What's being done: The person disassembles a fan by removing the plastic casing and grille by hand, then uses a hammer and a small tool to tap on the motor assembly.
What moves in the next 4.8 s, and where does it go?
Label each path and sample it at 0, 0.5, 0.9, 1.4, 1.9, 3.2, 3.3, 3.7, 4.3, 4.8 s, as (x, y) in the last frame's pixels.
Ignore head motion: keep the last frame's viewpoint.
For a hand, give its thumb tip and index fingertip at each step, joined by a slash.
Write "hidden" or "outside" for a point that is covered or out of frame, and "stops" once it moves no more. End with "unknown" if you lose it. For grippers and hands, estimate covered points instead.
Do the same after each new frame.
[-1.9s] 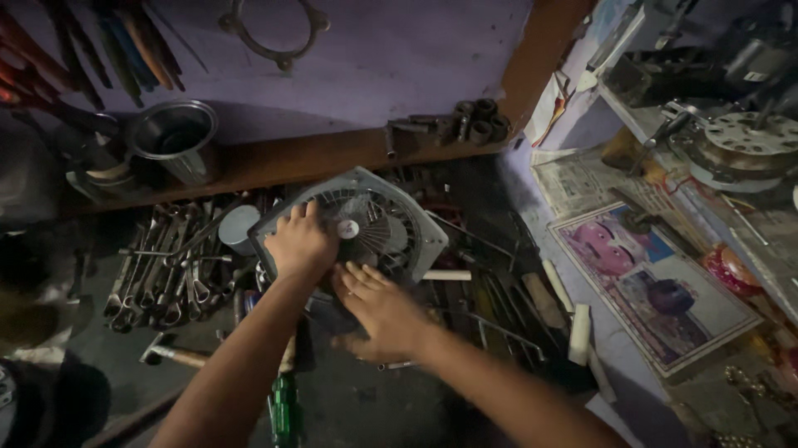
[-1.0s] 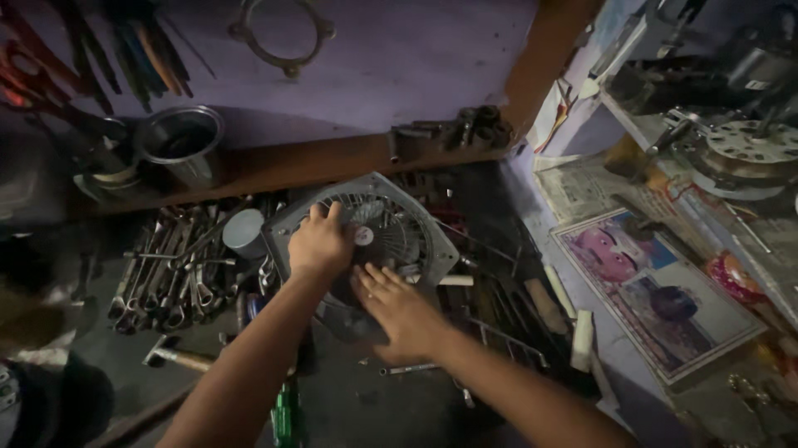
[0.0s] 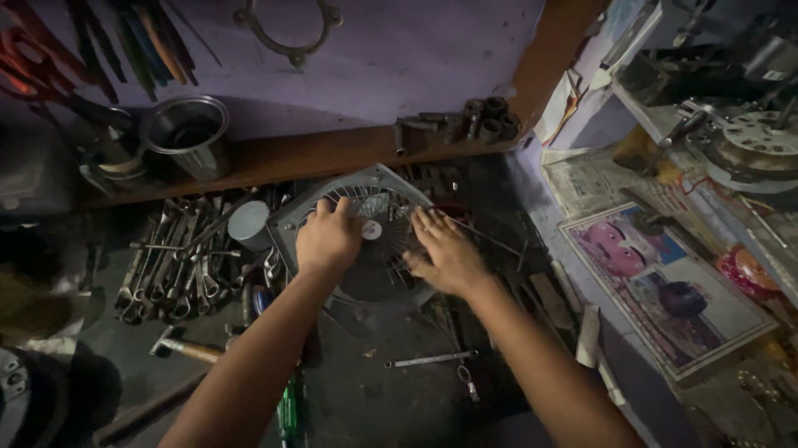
brown sandpaper piece: (405, 236) hidden hidden hidden (393, 239) (402, 221) (402, 230) (430, 235) (471, 243) (494, 269)
left hand: (363, 219)/(348, 206) (360, 222)/(347, 204) (359, 219)/(350, 207) (350, 219)/(344, 205) (356, 217)/(349, 206) (360, 222)/(357, 208) (361, 223)/(358, 208) (359, 226)/(359, 215) (362, 220)/(360, 216) (404, 306)/(393, 236)
right hand: (388, 275)/(401, 221) (371, 324)/(376, 258) (362, 329)/(361, 265) (385, 322)/(370, 273) (378, 279)/(390, 225) (392, 272)/(392, 239) (393, 261)/(397, 231) (393, 299)/(377, 280) (483, 243)/(479, 237) (497, 271)/(493, 256)

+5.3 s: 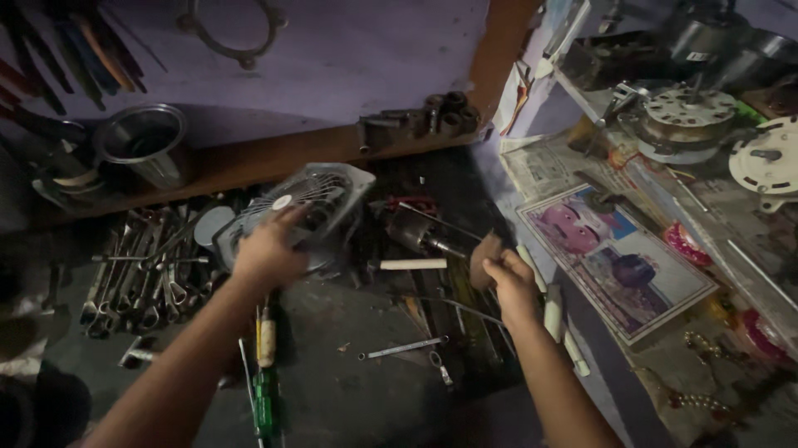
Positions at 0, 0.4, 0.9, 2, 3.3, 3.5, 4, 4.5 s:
grey exhaust fan with wire grille: (299, 224) (298, 224) (331, 240) (313, 221) (327, 274) (321, 284) stops
brown sandpaper piece: (485, 259) (486, 265) (418, 264) (371, 273) hidden hidden hidden hidden
left hand: (308, 266)/(310, 205) (300, 267)/(300, 205) (326, 325)/(350, 262) (307, 253)/(293, 210) (350, 344)/(356, 328) (268, 248)/(263, 230) (242, 237)/(207, 196) (239, 226)/(222, 194)
right hand: (488, 262)/(488, 262) (489, 268)/(489, 260) (419, 237)/(425, 243) (373, 262)/(368, 261) (434, 257)/(427, 252) (399, 268)/(393, 261) (431, 296)/(426, 289) (436, 290)/(432, 280)

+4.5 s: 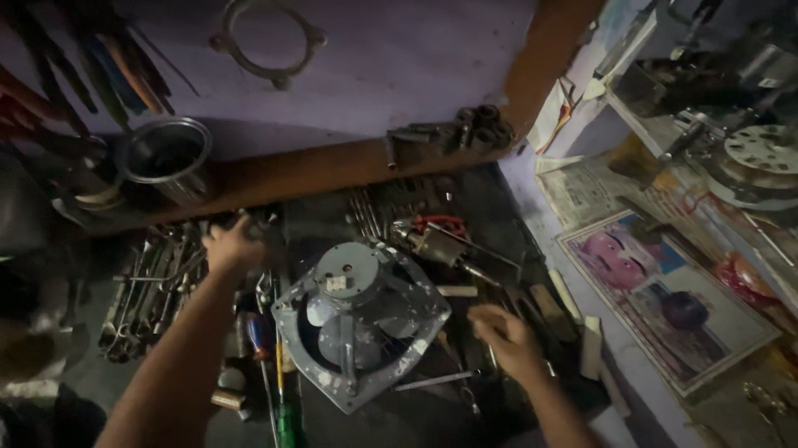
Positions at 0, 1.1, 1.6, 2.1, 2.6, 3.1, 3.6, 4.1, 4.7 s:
round grey motor cap: (247, 233) (357, 257) (361, 260) (358, 271) (352, 250) (334, 244) (325, 242) (353, 255) (351, 258)
hammer with cream handle: (456, 291) (456, 291) (456, 291) (441, 302) (448, 298) (471, 307) (529, 291) (503, 170) (497, 214)
left hand: (270, 246)/(253, 212) (347, 294)/(365, 222) (361, 298)/(366, 226) (346, 301)/(372, 235) (348, 289)/(355, 220) (326, 283)/(328, 211) (313, 285)/(322, 211) (356, 299)/(342, 225) (353, 299)/(340, 228)
right hand: (478, 324)/(473, 312) (433, 283)/(433, 277) (455, 311)/(459, 301) (455, 314)/(449, 292) (456, 305)/(462, 302) (481, 306)/(498, 306) (549, 291)/(566, 303) (516, 229)/(487, 250) (485, 266)/(460, 278)

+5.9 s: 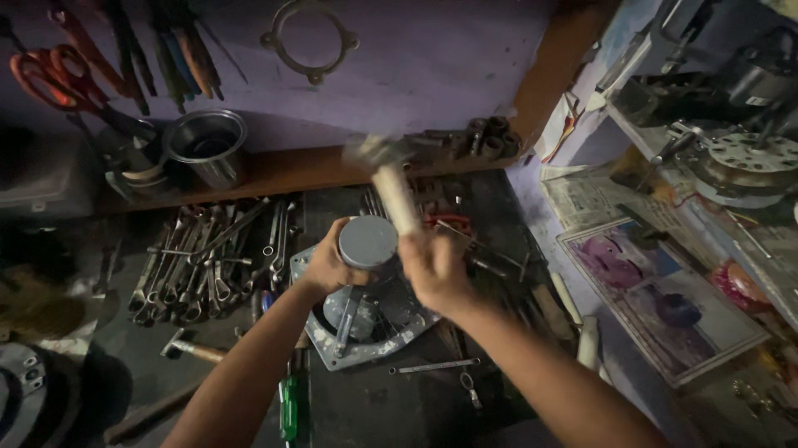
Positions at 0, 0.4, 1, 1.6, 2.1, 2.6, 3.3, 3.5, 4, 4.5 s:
grey exhaust fan with wire grille: (364, 302) (364, 302) (371, 290) (358, 278) (362, 194) (340, 195) stops
round grey motor cap: (368, 244) (373, 244) (375, 247) (346, 207) (333, 143) (325, 139) stops
hammer with cream handle: (395, 193) (452, 242) (476, 261) (502, 282) (502, 282) (502, 282) (502, 282) (502, 282) (482, 300) (491, 302)
dark cylindrical motor rotor: (456, 243) (456, 243) (456, 243) (456, 243) (453, 241) (451, 239) (407, 270) (378, 291) (384, 287) (371, 292)
left hand: (374, 280)/(361, 220) (376, 281)/(360, 220) (375, 308)/(351, 301) (329, 273)/(323, 268) (360, 203)/(334, 158) (352, 212)/(339, 151) (312, 330)/(319, 286) (359, 323)/(360, 263) (374, 320)/(360, 272) (354, 317)/(350, 278)
right hand: (406, 237)/(407, 258) (470, 270)/(478, 276) (471, 296)/(475, 277) (420, 297)/(433, 260) (417, 230)/(426, 194) (450, 271)/(473, 233) (417, 300)/(419, 257) (392, 316)/(384, 270) (480, 304)/(479, 289) (472, 339)/(479, 322)

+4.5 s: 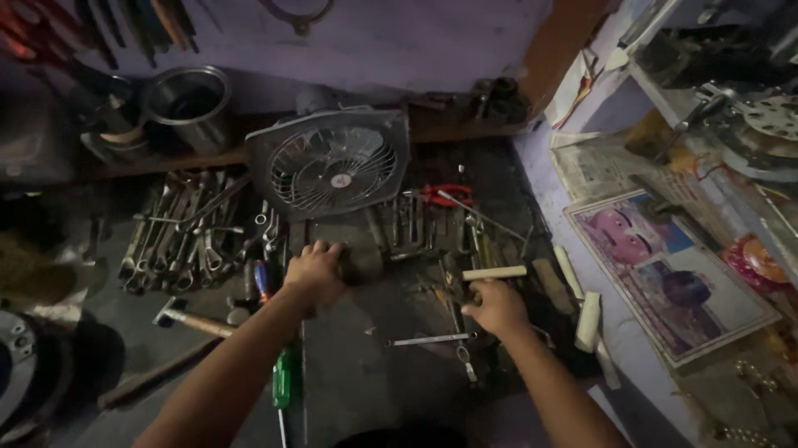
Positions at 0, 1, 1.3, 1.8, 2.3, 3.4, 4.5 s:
dark cylindrical motor rotor: (359, 264) (341, 269) (341, 272) (342, 270) (346, 271) (345, 275) (352, 273)
left hand: (344, 289)/(339, 249) (351, 294)/(322, 251) (352, 295)/(321, 245) (352, 296)/(321, 251) (350, 297)/(322, 255) (349, 301)/(325, 267) (344, 296)/(328, 259)
right hand: (464, 310)/(471, 294) (353, 266)/(347, 251) (356, 274)/(358, 258) (359, 261)/(352, 244) (364, 277)/(354, 247) (365, 279)/(358, 245) (385, 305)/(369, 246)

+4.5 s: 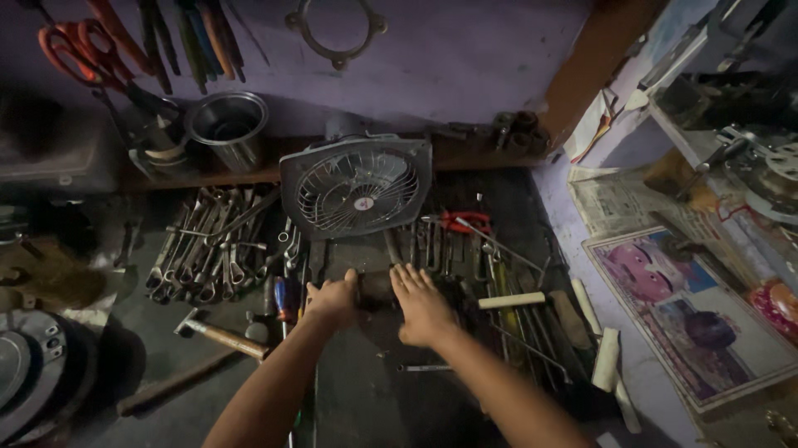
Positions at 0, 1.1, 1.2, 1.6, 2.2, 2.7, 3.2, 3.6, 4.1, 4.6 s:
dark cylindrical motor rotor: (374, 291) (370, 293) (364, 296) (366, 292) (379, 274) (384, 264) (389, 260) (395, 254) (383, 257) (366, 263)
left hand: (365, 314)/(350, 276) (378, 326)/(354, 283) (376, 327)/(356, 288) (351, 304)/(324, 310) (358, 281)/(345, 290) (387, 228)/(372, 246) (401, 215)/(394, 211) (394, 222)/(404, 219) (385, 216)/(398, 210) (371, 240)/(387, 216)
right hand: (406, 326)/(393, 266) (391, 287)/(383, 272) (379, 301)/(364, 284) (386, 291)/(380, 269) (402, 275)/(400, 251) (409, 263)/(397, 253) (412, 252)/(400, 242) (421, 256)/(411, 251) (405, 269)/(406, 271) (377, 286)/(383, 245)

